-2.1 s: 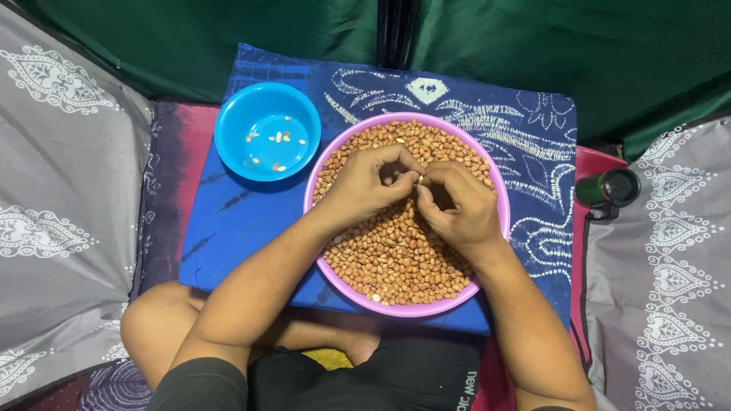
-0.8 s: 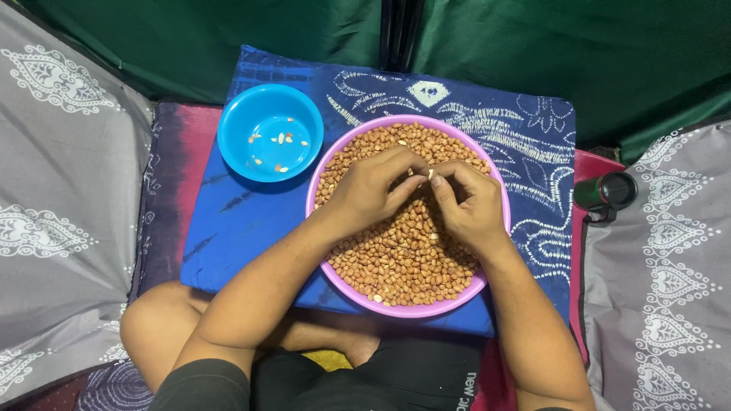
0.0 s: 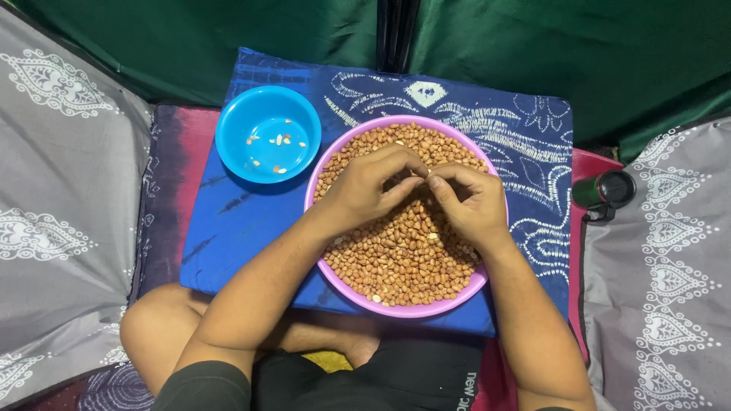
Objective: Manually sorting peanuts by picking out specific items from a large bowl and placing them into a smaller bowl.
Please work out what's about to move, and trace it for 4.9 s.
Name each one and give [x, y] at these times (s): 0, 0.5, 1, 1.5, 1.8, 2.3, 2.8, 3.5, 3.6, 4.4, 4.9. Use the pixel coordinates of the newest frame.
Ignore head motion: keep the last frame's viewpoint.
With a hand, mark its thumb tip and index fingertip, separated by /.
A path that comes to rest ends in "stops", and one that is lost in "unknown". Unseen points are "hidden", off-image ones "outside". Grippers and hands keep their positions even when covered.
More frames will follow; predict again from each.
peanut: [429, 172] [429, 181] [424, 177] [425, 192] [426, 188] stops
left hand: [418, 180]/[424, 175] [419, 186]/[421, 180] [420, 181]/[417, 174] [424, 190]/[421, 188] [420, 187]/[420, 187] [415, 183]/[417, 181] [414, 185]/[414, 186] [415, 182]/[416, 182] [417, 183]/[415, 184] stops
right hand: [435, 179]/[425, 183] [439, 178]/[436, 178] [428, 179]/[430, 184] [433, 188]/[431, 192] [438, 182]/[441, 176] [436, 184]/[438, 180] [432, 185]/[435, 178] [436, 182]/[444, 176] [429, 188]/[435, 180] [436, 179]/[447, 172] [436, 179]/[448, 167]

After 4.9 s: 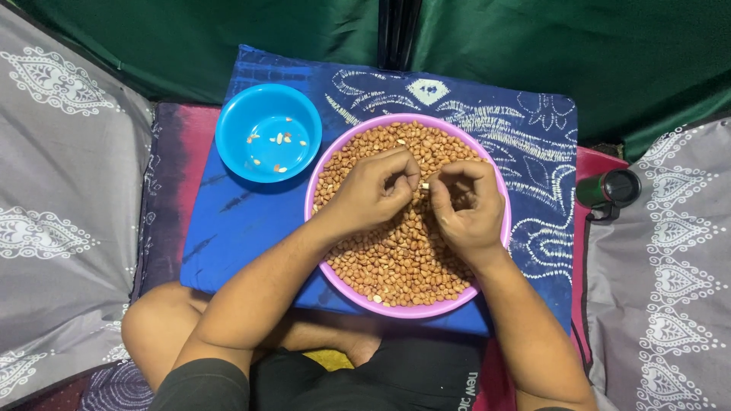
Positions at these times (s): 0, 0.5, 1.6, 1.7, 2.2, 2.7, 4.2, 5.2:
left hand: [409, 178]/[412, 186] [417, 181]/[425, 176] [394, 176]/[413, 171] [389, 166]/[410, 162] [391, 155]/[391, 154] [394, 160]/[389, 160] [396, 169]/[399, 168] [416, 184]/[422, 175]
right hand: [438, 180]/[450, 167] [442, 174]/[455, 158] [419, 199]/[415, 193] [417, 203]/[422, 191] [457, 174]/[451, 166] [423, 197]/[424, 188] [432, 182]/[431, 177] [428, 184]/[425, 185]

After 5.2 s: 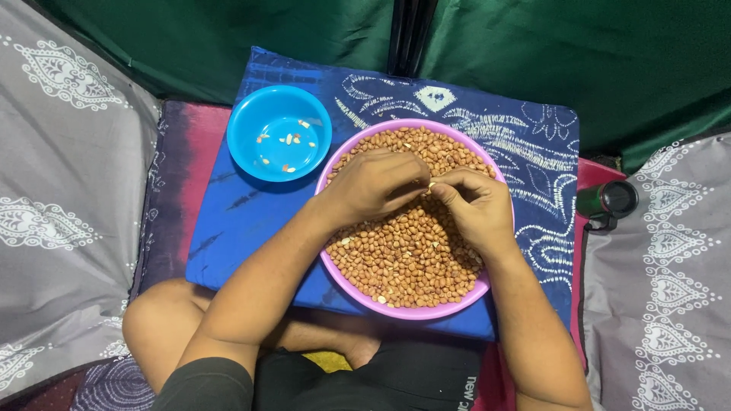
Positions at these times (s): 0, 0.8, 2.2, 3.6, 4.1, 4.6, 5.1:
left hand: [422, 187]/[429, 179] [409, 179]/[421, 160] [406, 192]/[410, 175] [391, 164]/[403, 150] [419, 201]/[417, 183] [421, 189]/[421, 182] [357, 132]/[361, 124]
right hand: [433, 188]/[431, 188] [427, 187]/[427, 187] [432, 183]/[428, 178] [429, 193]/[422, 175] [428, 188]/[430, 185] [427, 187]/[425, 188] [434, 178]/[432, 179]

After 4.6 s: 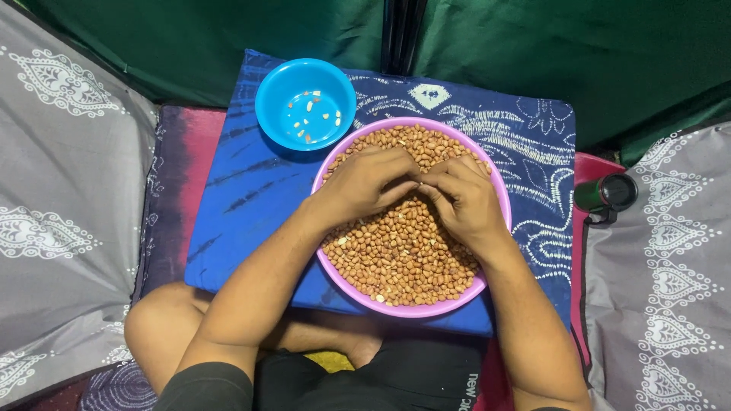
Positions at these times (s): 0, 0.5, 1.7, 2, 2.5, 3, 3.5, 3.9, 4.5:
left hand: [415, 186]/[415, 179] [351, 131]/[354, 123] [382, 176]/[382, 172] [378, 156]/[381, 156] [403, 178]/[406, 179] [414, 191]/[415, 182] [415, 189]/[420, 181] [414, 184]/[415, 180] [414, 186]/[413, 185]
right hand: [421, 184]/[420, 185] [428, 175]/[426, 176] [415, 202]/[402, 194] [423, 187]/[425, 163] [413, 197]/[413, 179] [424, 184]/[426, 182] [427, 186]/[432, 185] [427, 183]/[427, 184] [426, 190]/[428, 190]

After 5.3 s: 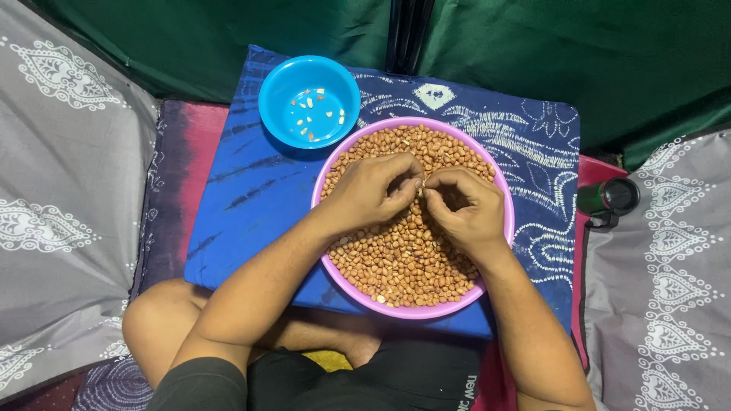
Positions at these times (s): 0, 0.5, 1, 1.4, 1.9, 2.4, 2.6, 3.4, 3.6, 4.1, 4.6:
left hand: [414, 184]/[415, 181] [416, 184]/[414, 180] [415, 189]/[414, 188] [416, 182]/[413, 185] [421, 179]/[424, 170] [427, 179]/[431, 170] [427, 175]/[432, 170] [422, 184]/[419, 181] [420, 188]/[418, 185] [366, 138]/[386, 141] [391, 150]/[388, 161]
right hand: [426, 187]/[429, 188] [426, 185]/[428, 188] [422, 193]/[425, 192] [437, 186]/[441, 181] [436, 185]/[438, 178] [435, 182]/[439, 176] [434, 180]/[440, 178] [430, 188]/[428, 185] [431, 189]/[430, 187] [421, 189]/[417, 185] [408, 205]/[406, 197]

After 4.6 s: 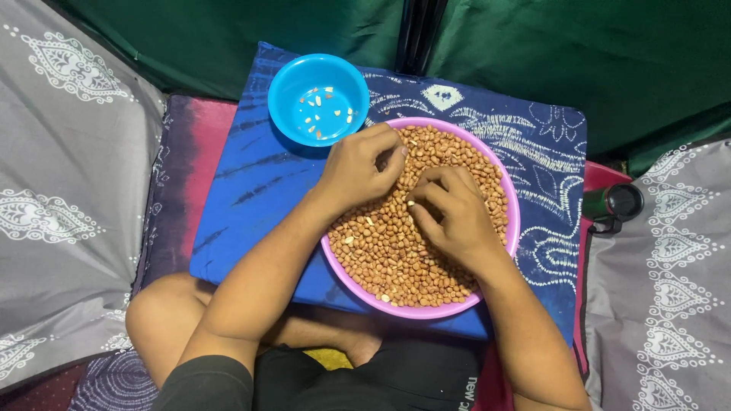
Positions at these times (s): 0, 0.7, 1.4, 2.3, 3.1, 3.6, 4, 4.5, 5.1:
peanut: hidden hidden hidden hidden hidden [454, 178] [433, 186] stops
left hand: [400, 151]/[396, 162] [409, 172]/[393, 178] [421, 189]/[424, 182] [412, 178]/[413, 180] [336, 113]/[342, 102] [387, 141]/[399, 140] [425, 189]/[429, 180] [425, 186]/[429, 181] [428, 189]/[420, 187]
right hand: [414, 206]/[412, 199] [425, 227]/[418, 210] [438, 194]/[436, 191] [439, 188]/[442, 189] [449, 194]/[434, 178] [453, 183]/[453, 175] [436, 193]/[436, 190] [440, 190]/[437, 192] [433, 188]/[433, 187]

